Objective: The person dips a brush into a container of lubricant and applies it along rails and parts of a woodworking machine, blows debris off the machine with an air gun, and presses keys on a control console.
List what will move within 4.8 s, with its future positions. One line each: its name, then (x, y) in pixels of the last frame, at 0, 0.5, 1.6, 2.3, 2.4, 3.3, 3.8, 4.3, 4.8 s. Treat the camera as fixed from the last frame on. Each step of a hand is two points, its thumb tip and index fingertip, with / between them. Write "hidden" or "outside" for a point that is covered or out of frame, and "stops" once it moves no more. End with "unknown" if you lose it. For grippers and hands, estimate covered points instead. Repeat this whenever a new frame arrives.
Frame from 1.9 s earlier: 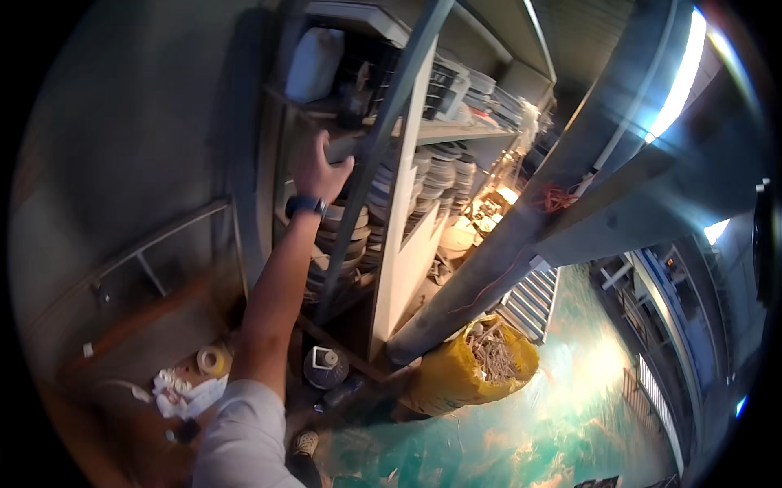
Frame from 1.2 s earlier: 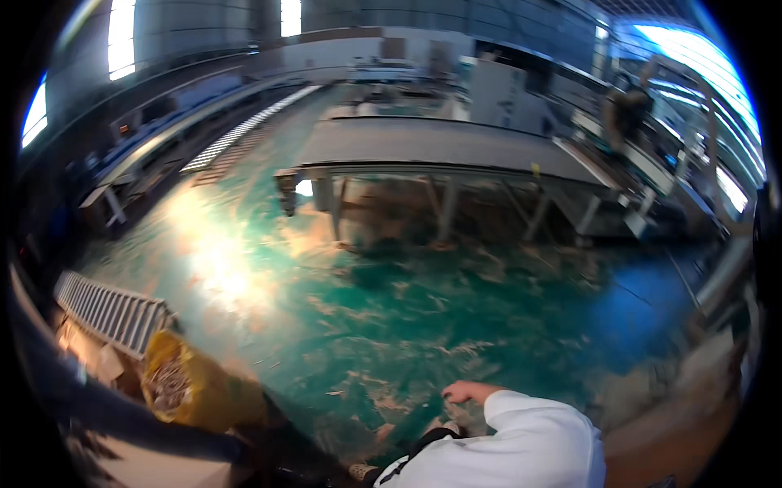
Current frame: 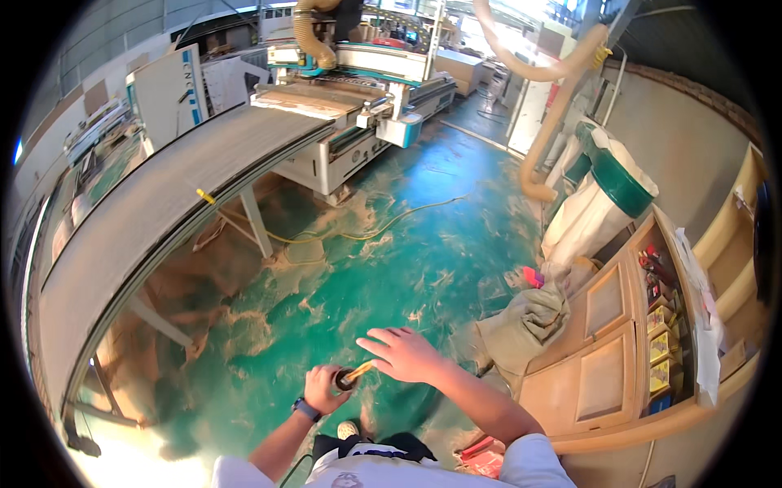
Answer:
small clear lubricant cup: (342, 381) (381, 248) (386, 109) (383, 61) (384, 58) (337, 86) (329, 95) (330, 94) (336, 74)
wooden-handled paintbrush: (358, 372) (398, 228) (397, 100) (395, 60) (397, 56) (347, 45) (334, 25) (334, 28) (349, 57)
left hand: (348, 391)/(339, 370) (386, 261)/(381, 238) (386, 115)/(384, 104) (386, 64)/(379, 60) (388, 62)/(381, 58) (342, 87)/(335, 84) (335, 95)/(325, 94) (335, 94)/(327, 93) (339, 77)/(333, 72)
right hand: (377, 362)/(363, 342) (409, 232)/(410, 226) (404, 101)/(404, 102) (400, 65)/(398, 67) (401, 61)/(401, 62) (351, 44)/(353, 45) (337, 26)/(338, 26) (339, 26)/(339, 26) (354, 54)/(354, 55)

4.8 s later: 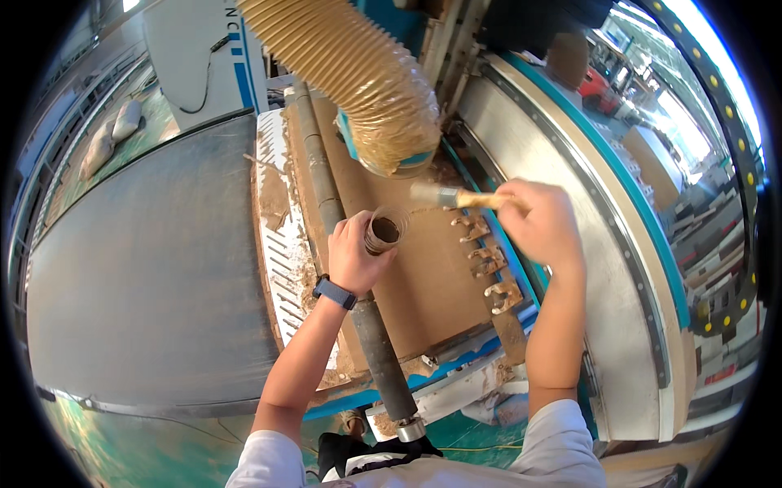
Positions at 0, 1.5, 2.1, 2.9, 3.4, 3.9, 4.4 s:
small clear lubricant cup: (384, 232) (355, 252) (315, 298) (440, 319) (506, 355) (522, 283) (432, 315)
wooden-handled paintbrush: (467, 199) (450, 65) (431, 130) (567, 343) (534, 380) (577, 336) (533, 238)
left hand: (387, 250)/(372, 216) (373, 266)/(347, 237) (337, 312)/(307, 289) (447, 335)/(441, 305) (494, 361)/(510, 336) (523, 306)/(517, 276) (441, 329)/(431, 297)
right hand: (506, 198)/(504, 194) (454, 79)/(454, 81) (433, 143)/(437, 145) (563, 365)/(565, 362) (545, 397)/(552, 392) (578, 356)/(579, 356) (544, 249)/(546, 254)

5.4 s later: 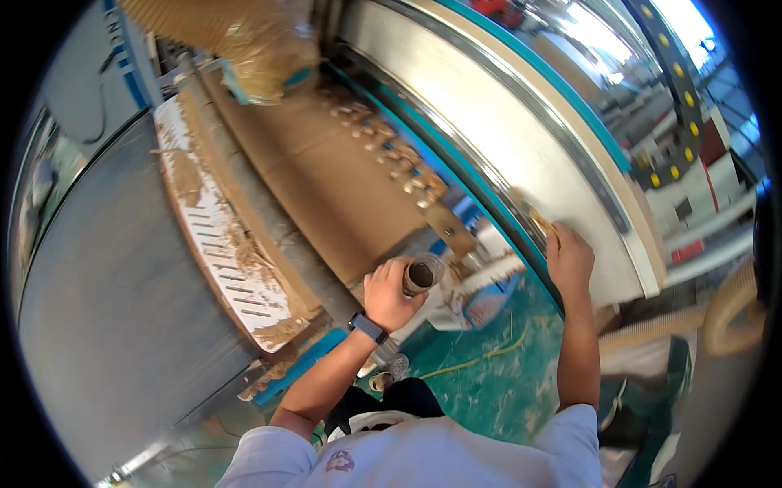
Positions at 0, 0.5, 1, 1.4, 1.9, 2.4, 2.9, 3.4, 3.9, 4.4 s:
small clear lubricant cup: (420, 274) (486, 330) (432, 342) (390, 308) (365, 345) (314, 384) (303, 394) (319, 377) (309, 370) (322, 387)
wooden-handled paintbrush: (536, 217) (528, 336) (455, 345) (408, 304) (392, 298) (313, 354) (327, 387) (326, 383) (333, 351) (398, 300)
left hand: (422, 296)/(410, 263) (482, 338)/(485, 316) (429, 346)/(431, 332) (399, 314)/(386, 304) (375, 348)/(358, 341) (325, 385)/(308, 383) (309, 395)/(293, 393) (320, 383)/(308, 378) (322, 369)/(301, 371) (331, 384)/(311, 385)
right hand: (550, 233)/(552, 229) (541, 343)/(547, 343) (465, 351)/(468, 351) (419, 314)/(414, 315) (393, 304)/(389, 305) (322, 362)/(318, 363) (341, 385)/(339, 381) (338, 380)/(337, 379) (348, 355)/(349, 357) (404, 310)/(403, 307)

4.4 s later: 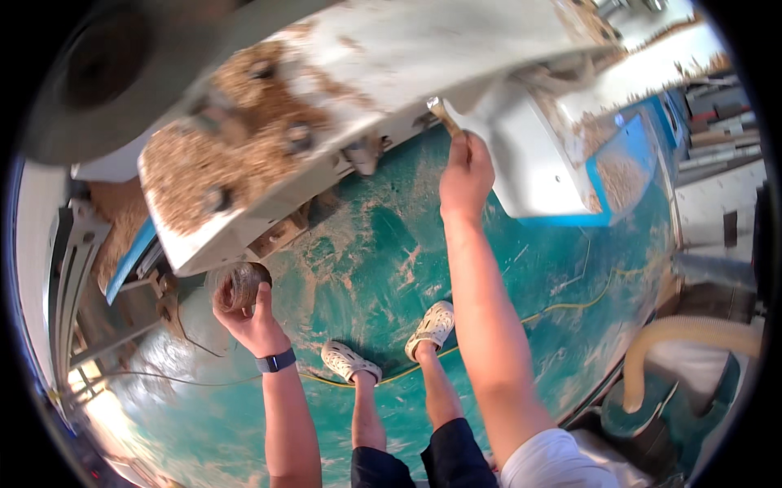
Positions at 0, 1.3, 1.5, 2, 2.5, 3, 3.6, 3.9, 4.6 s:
small clear lubricant cup: (243, 288) (735, 356) hidden (759, 236) hidden hidden hidden (675, 19) (693, 44)

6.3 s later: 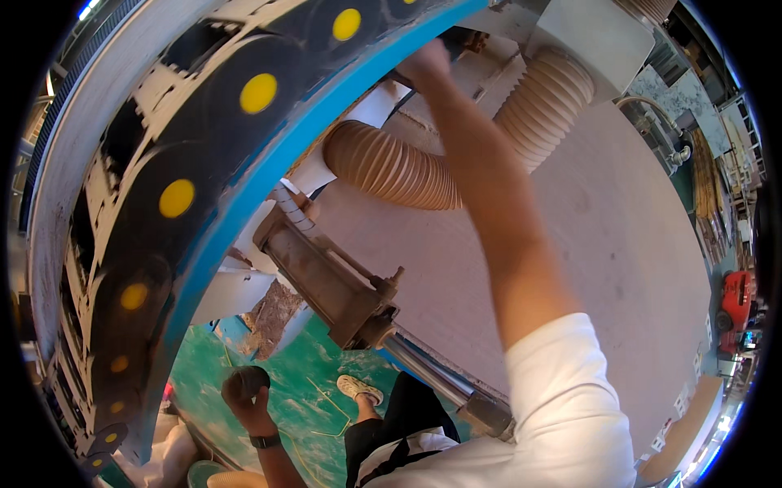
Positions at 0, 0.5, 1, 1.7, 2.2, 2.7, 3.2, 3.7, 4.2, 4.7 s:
small clear lubricant cup: (248, 384) (248, 381) (249, 376) (250, 372) (246, 389) (271, 367) (302, 422) (327, 359) (321, 340) (334, 361)
wooden-handled paintbrush: hidden hidden hidden hidden hidden (465, 151) (304, 476) (347, 379) (352, 315) (401, 330)
left hand: (264, 388)/(228, 377) (264, 388)/(228, 374) (266, 382)/(228, 368) (266, 380)/(228, 365) (263, 394)/(224, 382) (291, 379)/(248, 355) (304, 427)/(286, 415) (328, 368)/(320, 354) (329, 347)/(315, 332) (341, 369)/(332, 354)
right hand: (400, 41)/(404, 41) (412, 37)/(419, 30) (450, 57)/(453, 52) (454, 57)/(462, 62) (381, 35)/(391, 33) (516, 151)/(503, 133) outside/(328, 481) (359, 392)/(360, 387) (355, 331)/(357, 328) (403, 336)/(399, 341)

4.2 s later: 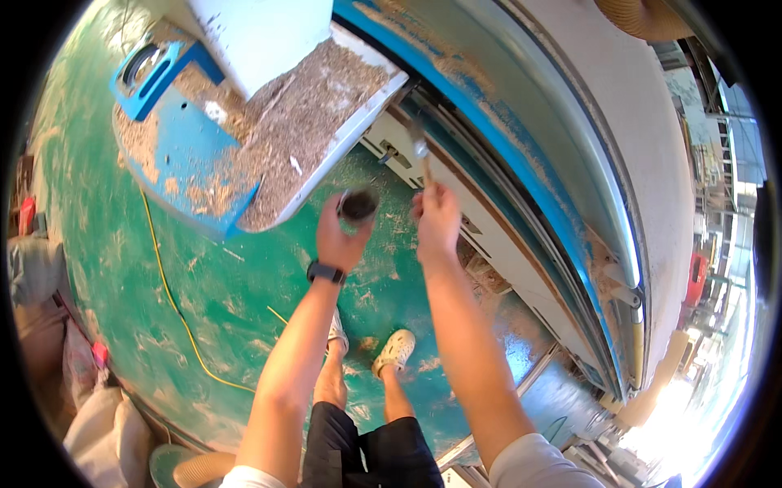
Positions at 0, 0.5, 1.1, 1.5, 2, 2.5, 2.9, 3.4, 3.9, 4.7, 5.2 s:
small clear lubricant cup: (357, 207) (365, 256) (537, 347) (564, 370) (559, 377) (458, 431) outside outside (85, 435) hidden hidden
wooden-handled paintbrush: (424, 159) (467, 203) (586, 366) (584, 388) (574, 391) (472, 422) outside (164, 480) (74, 429) hidden hidden
left hand: (370, 222)/(348, 192) (375, 270)/(361, 242) (536, 355)/(540, 336) (559, 375)/(570, 364) (555, 382)/(565, 371) (461, 430)/(450, 432) outside outside (83, 424)/(80, 434) unknown
right hand: (431, 184)/(427, 184) (469, 212)/(464, 221) (581, 369)/(580, 371) (586, 394)/(586, 392) (573, 396)/(576, 389) (508, 415)/(508, 406) (457, 411)/(456, 397) (409, 344)/(407, 328) (117, 194)/(125, 183) (126, 13)/(135, 11) unknown

